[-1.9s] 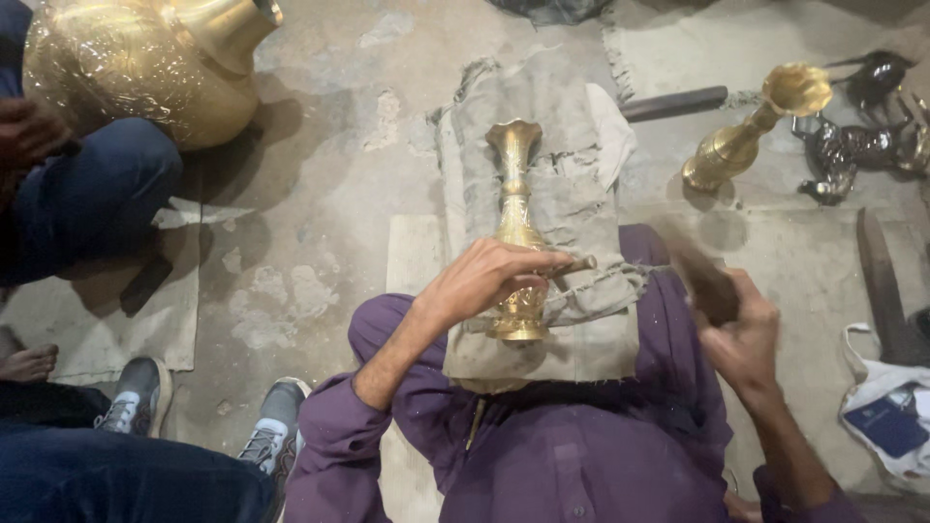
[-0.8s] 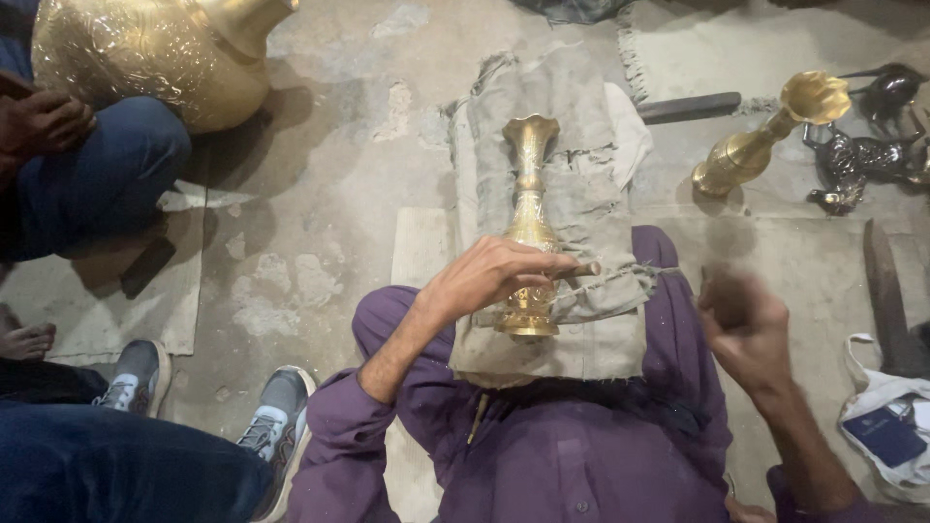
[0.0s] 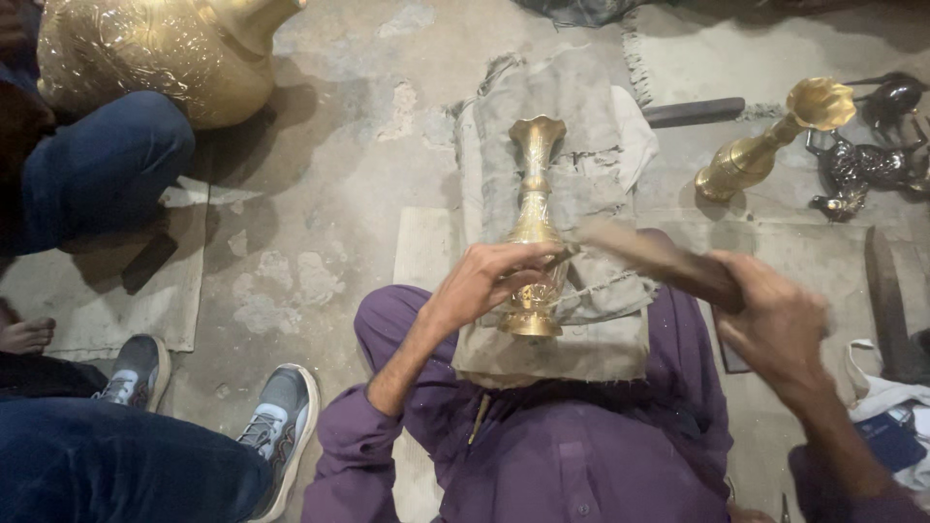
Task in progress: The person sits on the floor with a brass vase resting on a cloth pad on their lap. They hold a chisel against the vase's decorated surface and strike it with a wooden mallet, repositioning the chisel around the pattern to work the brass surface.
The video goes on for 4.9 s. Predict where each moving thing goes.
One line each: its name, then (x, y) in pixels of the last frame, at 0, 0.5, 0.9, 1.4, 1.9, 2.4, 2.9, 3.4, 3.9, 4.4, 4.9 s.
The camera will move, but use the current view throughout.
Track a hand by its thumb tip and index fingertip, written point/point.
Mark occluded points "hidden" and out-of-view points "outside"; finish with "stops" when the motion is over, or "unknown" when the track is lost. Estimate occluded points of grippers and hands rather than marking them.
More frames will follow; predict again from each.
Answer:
wooden mallet stick: (680, 269) (660, 240) (669, 217) (654, 228) (648, 235) (658, 243) (657, 255) (660, 243) (668, 194) (649, 231) (540, 313)
small metal chisel: (558, 257) (540, 257) (546, 256) (549, 258) (551, 258) (549, 261) (543, 268) (534, 272) (518, 270) (476, 281) (451, 266)
left hand: (541, 282)/(558, 245) (530, 274)/(537, 237) (530, 279)/(541, 241) (533, 282)/(548, 244) (535, 283)/(548, 247) (533, 285)/(544, 251) (524, 290)/(533, 260) (524, 289)/(531, 258) (516, 289)/(518, 257) (493, 283)/(477, 254) (485, 288)/(457, 259)
right hand: (719, 301)/(711, 257) (708, 263)/(677, 222) (683, 256)/(686, 190) (679, 257)/(683, 204) (696, 259)/(675, 219) (714, 258)/(685, 228) (702, 258)/(677, 238) (710, 276)/(671, 230) (678, 250)/(683, 201) (708, 249)/(679, 215) (564, 356)/(567, 319)

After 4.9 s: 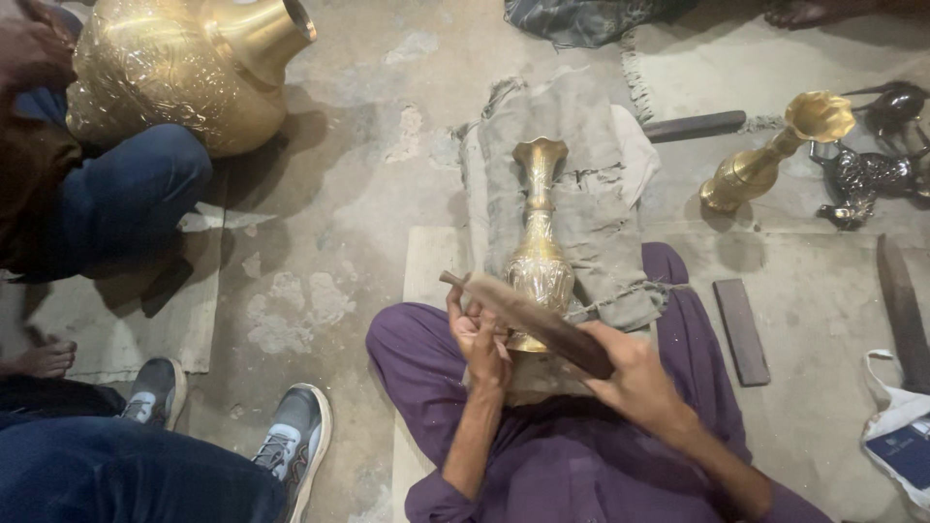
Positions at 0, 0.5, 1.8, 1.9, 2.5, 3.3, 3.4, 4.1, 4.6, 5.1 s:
wooden mallet stick: (549, 328) (568, 337) (725, 316) (722, 319) (736, 362) (704, 332) (763, 340) (765, 325) (768, 290) (759, 264)
small metal chisel: (459, 283) (502, 294) (605, 281) (605, 282) (600, 291) (598, 284) (597, 281) (593, 276) (587, 263) (583, 253)
left hand: (494, 304)/(465, 276) (534, 321)/(511, 290) (573, 288)/(619, 271) (575, 286)/(621, 273) (570, 287)/(611, 278) (566, 288)/(611, 271) (565, 285)/(609, 267) (557, 279)/(601, 260) (559, 277)/(599, 250) (558, 274)/(586, 239)
right hand: (574, 372)/(576, 333) (615, 373)/(606, 329) (691, 354)/(732, 323) (692, 354)/(739, 325) (714, 374)/(754, 330) (735, 378)/(736, 326) (724, 353)/(754, 327) (736, 341)/(764, 307) (746, 322)/(760, 287) (749, 292)/(765, 247)

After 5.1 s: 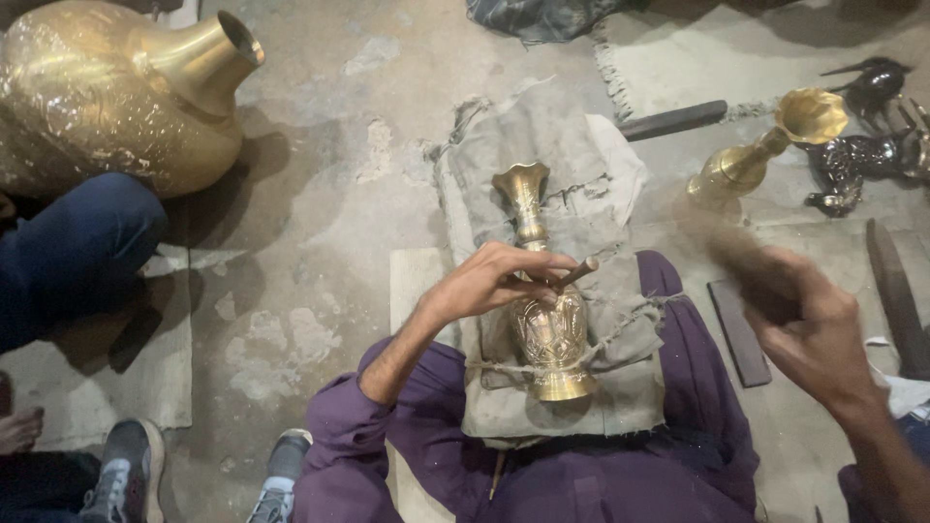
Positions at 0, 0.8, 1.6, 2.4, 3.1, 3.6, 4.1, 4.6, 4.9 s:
wooden mallet stick: (756, 269) (695, 241) (692, 247) (689, 238) (688, 225) (717, 149) (701, 145) (670, 185) (685, 171)
small metal chisel: (575, 273) (555, 263) (555, 271) (549, 262) (546, 264) (541, 268) (541, 270) (535, 268) (530, 266)
left hand: (551, 297)/(577, 259) (542, 295)/(554, 246) (546, 294)/(560, 254) (539, 293)/(545, 249) (534, 292)/(542, 248) (534, 295)/(539, 252) (532, 297)/(536, 255) (531, 296)/(531, 255) (527, 294)/(522, 251)
right hand: (748, 299)/(761, 251) (749, 272)/(722, 226) (739, 268)/(704, 221) (727, 263)/(703, 220) (739, 244)/(706, 201) (728, 229)/(737, 152) (707, 223)/(717, 154) (718, 226)/(690, 177) (698, 214)/(708, 153)

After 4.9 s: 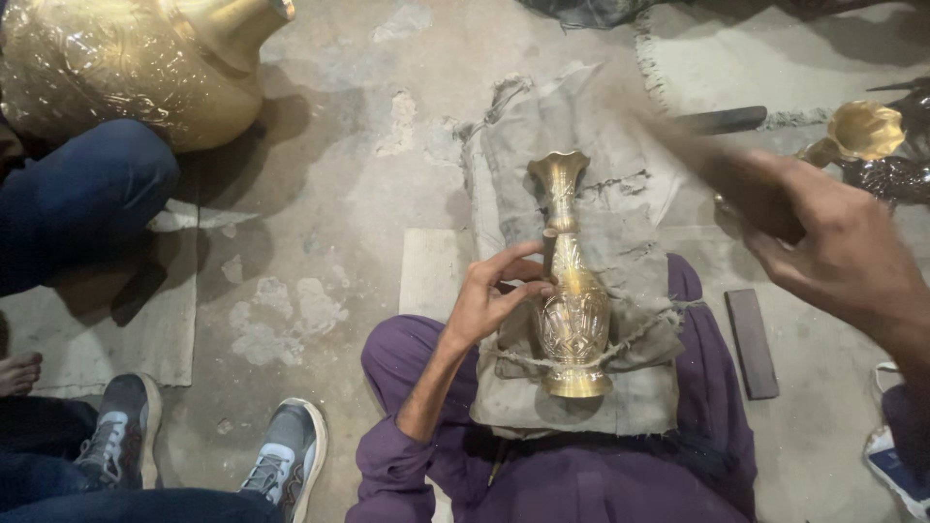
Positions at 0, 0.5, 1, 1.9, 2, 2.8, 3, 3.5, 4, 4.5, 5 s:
wooden mallet stick: (727, 174) (666, 303) (614, 342) (715, 356) (707, 358) (669, 260) (683, 233) (697, 226) (698, 220) (712, 229) (731, 274)
small metal chisel: (549, 257) (450, 334) (513, 372) (442, 298) (447, 284) (514, 247) (532, 243) (543, 236) (563, 243) (564, 241) (538, 244)
left hand: (543, 286)/(543, 241) (473, 332)/(464, 314) (521, 375)/(522, 351) (453, 293)/(435, 268) (463, 292)/(438, 257) (527, 275)/(500, 220) (538, 275)/(522, 223) (543, 268)/(537, 222) (554, 274)/(563, 228) (556, 275)/(561, 229) (541, 276)/(531, 231)
right hand: (735, 221)/(755, 158) (675, 375)/(678, 313) (620, 414)/(602, 343) (611, 382)/(630, 368) (609, 383)/(627, 370) (651, 340)/(650, 302) (681, 324)/(711, 263) (693, 298)/(710, 225) (715, 281)/(728, 211) (753, 276)/(723, 212) (660, 347)/(671, 310)

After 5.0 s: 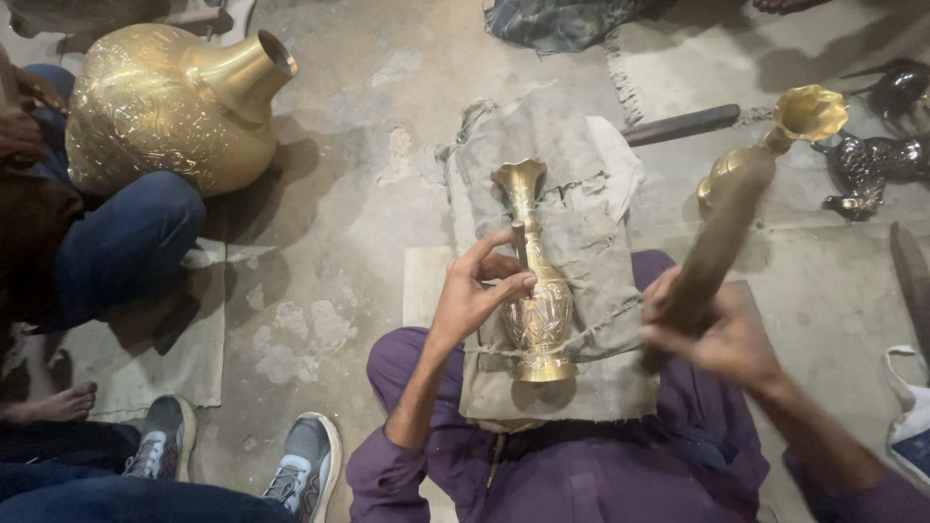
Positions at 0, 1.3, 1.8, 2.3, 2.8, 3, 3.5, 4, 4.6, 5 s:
wooden mallet stick: (705, 261) (642, 199) (643, 200) (639, 211) (635, 219) (619, 176) (639, 159) (631, 204) (627, 217) (651, 166)
small metal chisel: (522, 250) (531, 248) (527, 245) (531, 254) (532, 259) (532, 258) (533, 260) (532, 259) (530, 268) (532, 270)
left hand: (526, 279)/(515, 239) (533, 277)/(526, 236) (534, 277)/(525, 234) (531, 280)/(527, 238) (531, 281)/(527, 240) (533, 282)/(527, 241) (532, 283)/(527, 241) (533, 285)/(528, 244) (531, 292)/(527, 253) (531, 291)/(529, 252)
right hand: (644, 338)/(652, 302) (692, 217)/(641, 178) (680, 206)/(626, 174) (677, 211)/(626, 190) (681, 220)/(631, 202) (655, 239)/(626, 174) (658, 210)/(649, 146) (660, 214)/(637, 187) (659, 226)/(634, 198) (655, 223)/(642, 178)

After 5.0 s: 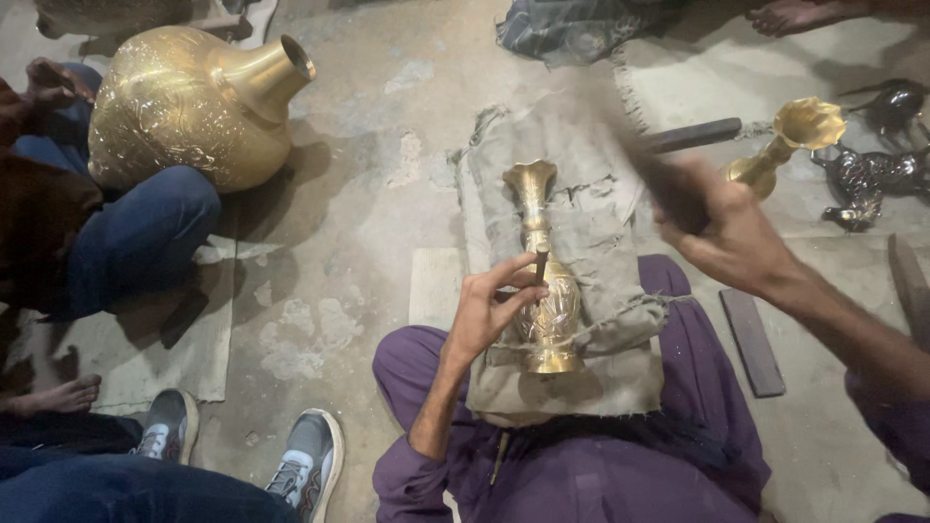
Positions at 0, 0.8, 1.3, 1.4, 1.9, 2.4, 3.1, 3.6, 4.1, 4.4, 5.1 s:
wooden mallet stick: (657, 171) (644, 187) (642, 220) (658, 168) (631, 218) (631, 235) (654, 218) (632, 195) (604, 164) (591, 173) (607, 177)
small metal chisel: (539, 270) (541, 273) (544, 269) (544, 274) (537, 276) (535, 282) (489, 268) (509, 251) stops
left hand: (537, 291)/(536, 253) (538, 293)/(538, 255) (543, 296)/(539, 258) (542, 296)/(540, 258) (537, 301)/(534, 262) (535, 303)/(532, 267) (504, 280)/(484, 249) (526, 270)/(508, 238) (526, 272)/(500, 239) (528, 274)/(508, 241) (529, 272)/(510, 241)
right hand: (660, 226)/(647, 183) (678, 223)/(653, 179) (685, 221)/(653, 204) (656, 220)/(648, 169) (665, 225)/(638, 199) (675, 236)/(642, 223) (699, 222)/(664, 195) (681, 224)/(647, 176) (655, 185)/(607, 135) (663, 179)/(597, 148) (654, 181)/(596, 149)

